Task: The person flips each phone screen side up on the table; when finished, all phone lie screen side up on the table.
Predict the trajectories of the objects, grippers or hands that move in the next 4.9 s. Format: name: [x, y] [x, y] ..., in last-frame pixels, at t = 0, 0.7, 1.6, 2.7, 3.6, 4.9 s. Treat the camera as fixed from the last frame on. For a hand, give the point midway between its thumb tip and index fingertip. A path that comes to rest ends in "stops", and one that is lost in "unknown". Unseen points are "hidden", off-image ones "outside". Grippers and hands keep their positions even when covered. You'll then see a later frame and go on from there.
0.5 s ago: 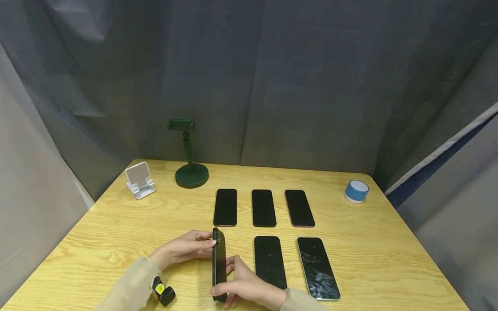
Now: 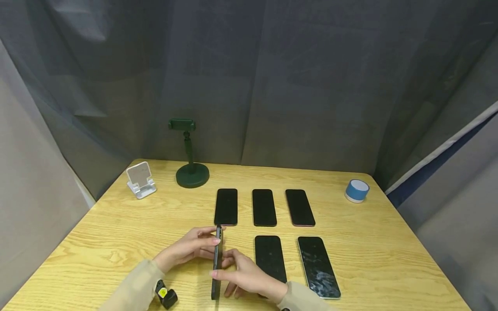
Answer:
left hand: [230, 231] [226, 231] [219, 237] [218, 239] stops
right hand: [225, 258] [228, 238] [239, 246] stops

